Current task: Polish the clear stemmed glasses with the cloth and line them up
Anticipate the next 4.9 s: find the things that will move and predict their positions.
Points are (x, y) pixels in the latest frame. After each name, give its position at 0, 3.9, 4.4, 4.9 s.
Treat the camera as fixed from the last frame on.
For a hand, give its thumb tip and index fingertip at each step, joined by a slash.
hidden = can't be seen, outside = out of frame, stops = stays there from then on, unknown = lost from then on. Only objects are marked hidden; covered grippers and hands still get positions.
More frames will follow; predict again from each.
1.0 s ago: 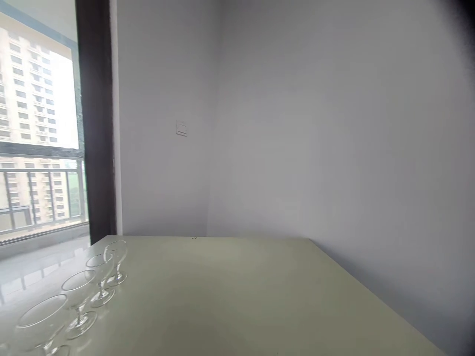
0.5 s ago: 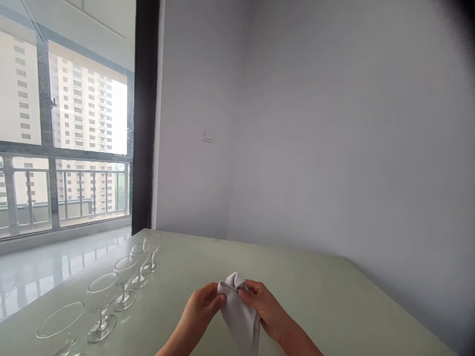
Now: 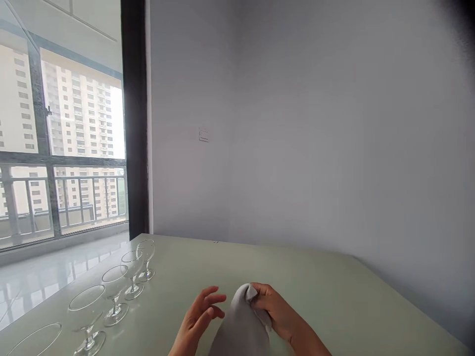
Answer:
clear stemmed glass: (39, 345) (212, 296) (225, 299) (230, 303)
left hand: (214, 312)/(220, 295) (216, 306)/(215, 286) (214, 305)/(229, 287) (226, 318)/(230, 289)

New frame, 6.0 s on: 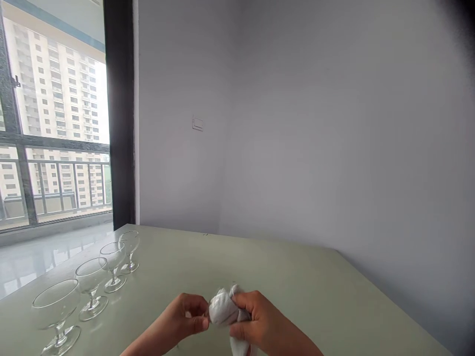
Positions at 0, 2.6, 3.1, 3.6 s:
clear stemmed glass: (217, 310) hidden hidden (205, 286)

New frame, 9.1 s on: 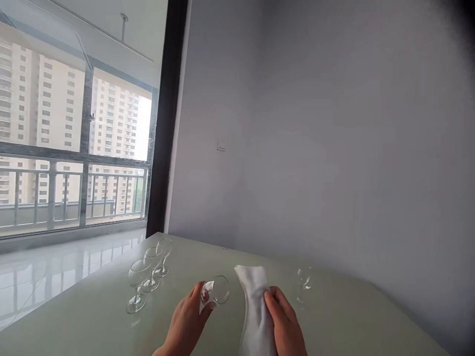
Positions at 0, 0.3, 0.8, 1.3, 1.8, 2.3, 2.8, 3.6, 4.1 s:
white polishing cloth: (255, 311) (245, 304) (252, 305) (259, 306) (261, 306) (260, 303) (277, 315) (270, 303) (244, 303)
clear stemmed glass: (214, 292) (230, 293) (237, 299) (242, 300) (242, 300) (242, 301) (254, 335) (254, 318) (235, 291)
left hand: (207, 302)/(208, 294) (225, 302)/(231, 289) (227, 303)/(231, 296) (235, 311)/(234, 303) (232, 309)/(231, 308) (236, 313)/(231, 308) (241, 333)/outside (246, 330)/(246, 348) (237, 303)/(238, 307)
right hand: (262, 293)/(261, 310) (237, 321)/(232, 304) (245, 305)/(239, 308) (251, 301)/(249, 305) (250, 302)/(245, 301) (249, 300)/(243, 302) (293, 348)/(285, 353) (261, 300)/(254, 303) (237, 305)/(232, 306)

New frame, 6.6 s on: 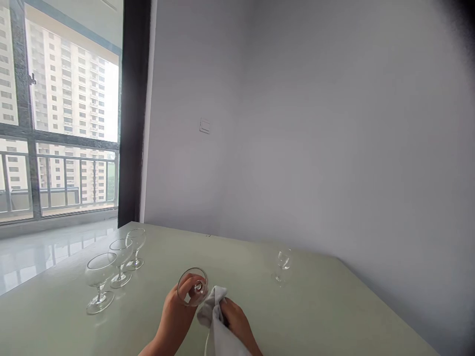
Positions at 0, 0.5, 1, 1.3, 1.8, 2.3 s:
white polishing cloth: (220, 324) (217, 337) stops
clear stemmed glass: (194, 288) (206, 288) (283, 260) (321, 260) (304, 266) (301, 270)
left hand: (203, 288)/(204, 288) (215, 297)/(217, 287) (215, 311)/(217, 295) (213, 322)/(221, 318) (213, 328)/(222, 324) (210, 331)/(223, 324)
right hand: (212, 299)/(208, 308) (213, 312)/(208, 302) (258, 263)/(254, 270) (305, 269)/(304, 274) (295, 277)/(298, 281) (306, 288)/(304, 290)

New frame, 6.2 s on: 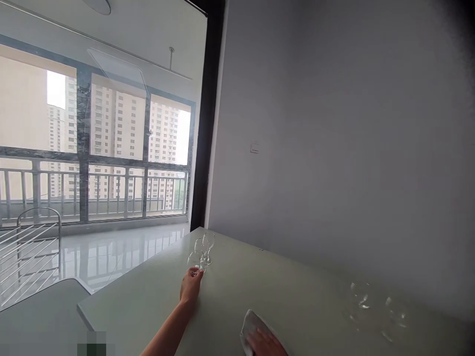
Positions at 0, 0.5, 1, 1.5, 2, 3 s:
white polishing cloth: hidden (257, 334) (296, 310) (278, 302) (294, 311) (325, 322)
clear stemmed glass: (194, 265) (216, 262) (262, 278) (272, 288) (285, 292) (311, 308)
left hand: (201, 268)/(199, 270) (220, 264)/(219, 266) (254, 277)/(256, 275) (262, 291)/(266, 289) (266, 294)/(280, 284) unknown

